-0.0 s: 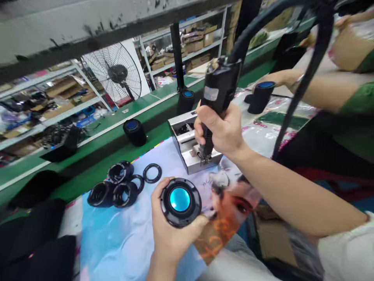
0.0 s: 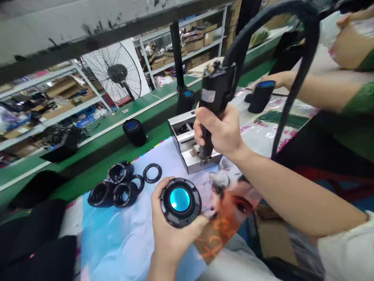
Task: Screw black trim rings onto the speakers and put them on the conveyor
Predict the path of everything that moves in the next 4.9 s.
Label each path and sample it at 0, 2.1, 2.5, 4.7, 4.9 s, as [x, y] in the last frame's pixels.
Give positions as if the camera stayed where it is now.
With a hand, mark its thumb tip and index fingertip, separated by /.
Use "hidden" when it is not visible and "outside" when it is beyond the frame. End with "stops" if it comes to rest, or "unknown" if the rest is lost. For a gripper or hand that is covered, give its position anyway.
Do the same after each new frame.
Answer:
black electric screwdriver: [213, 107] [222, 37] [221, 106] hidden hidden
black cylindrical speaker: [181, 203] [175, 200] [176, 202] [55, 161] [72, 169]
left hand: [196, 209]/[168, 182] [196, 204]/[158, 181] [204, 204]/[166, 180] [60, 151]/[36, 148] [71, 146]/[64, 146]

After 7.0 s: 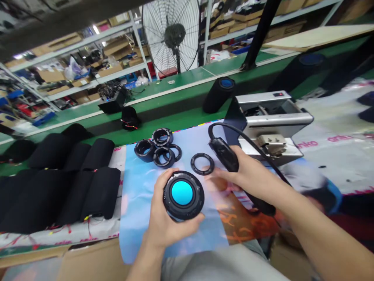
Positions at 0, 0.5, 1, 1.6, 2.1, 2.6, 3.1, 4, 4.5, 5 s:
black electric screwdriver: [241, 176] [202, 165] [225, 165] [213, 184] [213, 182] [228, 187] [289, 167] hidden hidden hidden
black cylindrical speaker: [183, 196] [180, 197] [184, 192] [185, 190] [185, 189] [186, 191] [195, 186] [250, 174] [251, 174] [248, 172]
black trim ring: [203, 164] [198, 164] [201, 155] [186, 189] [187, 187] [186, 190] [196, 185] [251, 173] [251, 173] [249, 172]
left hand: [199, 211]/[173, 171] [195, 208]/[172, 172] [202, 214]/[163, 161] [210, 223]/[170, 160] [210, 222]/[167, 159] [209, 220]/[176, 169] [223, 200]/[192, 161] [297, 196]/[252, 153] [295, 194]/[253, 153] [290, 194]/[249, 152]
right hand: [216, 170]/[220, 156] [196, 173]/[197, 155] [200, 166]/[206, 147] [199, 204]/[174, 168] [194, 202]/[183, 171] [202, 198]/[196, 166] unknown

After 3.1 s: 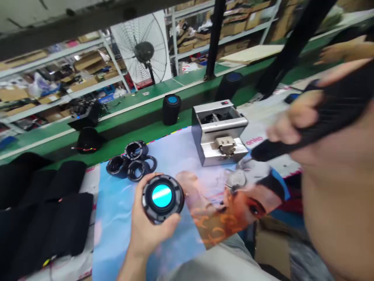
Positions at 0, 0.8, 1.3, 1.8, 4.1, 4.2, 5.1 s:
black electric screwdriver: [215, 174] outside hidden hidden hidden hidden hidden
black cylindrical speaker: [163, 199] [210, 178] [210, 178] [209, 176] [198, 181] [198, 179] [209, 175]
black trim ring: [163, 198] [209, 177] [209, 177] [207, 176] [196, 180] [196, 178] [207, 174]
left hand: [182, 210]/[156, 176] [236, 194]/[204, 160] [235, 193]/[205, 160] [233, 193]/[203, 159] [241, 199]/[205, 160] [237, 193]/[203, 158] [233, 196]/[202, 159]

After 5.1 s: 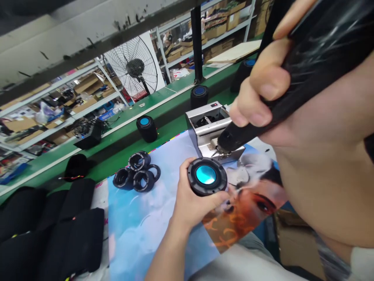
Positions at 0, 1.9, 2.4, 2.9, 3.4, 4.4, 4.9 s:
black electric screwdriver: [304, 74] hidden hidden [236, 180] [147, 178] [183, 186] [202, 190]
black cylindrical speaker: [207, 177] [100, 150] [92, 160] stops
black cylindrical speaker: [147, 129] [147, 129] [131, 128] [60, 185] [139, 237] [140, 223] [137, 221]
black trim ring: [207, 176] [103, 139] hidden hidden hidden hidden hidden
black trim ring: hidden hidden hidden hidden [141, 186] [176, 189] [194, 191]
left hand: [231, 194]/[199, 162] [105, 133]/[103, 135] [136, 124]/[131, 121] [91, 169]/[58, 154] [162, 240]/[121, 224] [158, 230]/[129, 202] [155, 227]/[109, 204]

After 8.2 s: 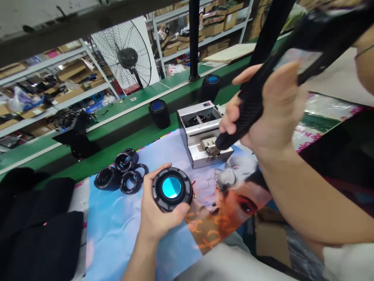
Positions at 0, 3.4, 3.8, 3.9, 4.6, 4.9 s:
black electric screwdriver: [272, 82] [157, 97] [223, 146] [214, 180] [204, 194] [204, 193]
black cylindrical speaker: [173, 190] [174, 190] [174, 190] [174, 191] [169, 193] [165, 192]
black trim ring: [172, 189] [174, 189] [174, 189] [174, 190] [168, 192] [164, 189]
left hand: [192, 202]/[166, 169] [195, 206]/[166, 175] [194, 207]/[166, 174] [192, 210]/[167, 173] [184, 216]/[167, 168] [177, 213]/[160, 169]
right hand: [277, 50]/[239, 86] [154, 46]/[153, 95] [185, 169]/[187, 147] [186, 186]/[183, 158] [184, 211]/[184, 182] [185, 208]/[185, 182]

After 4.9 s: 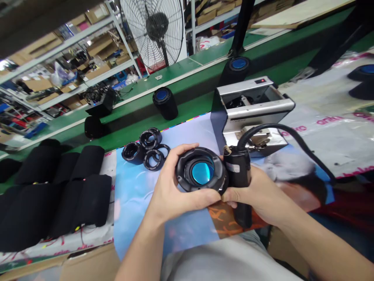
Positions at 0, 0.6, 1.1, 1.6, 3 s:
black cylindrical speaker: [202, 173] [205, 178] [205, 179] [205, 179] [204, 182]
black trim ring: [200, 170] [205, 177] [205, 179] [205, 178] [204, 181]
left hand: [217, 198]/[195, 148] [232, 207]/[203, 152] [231, 214]/[207, 152] [227, 214]/[212, 155] [229, 221]/[207, 158]

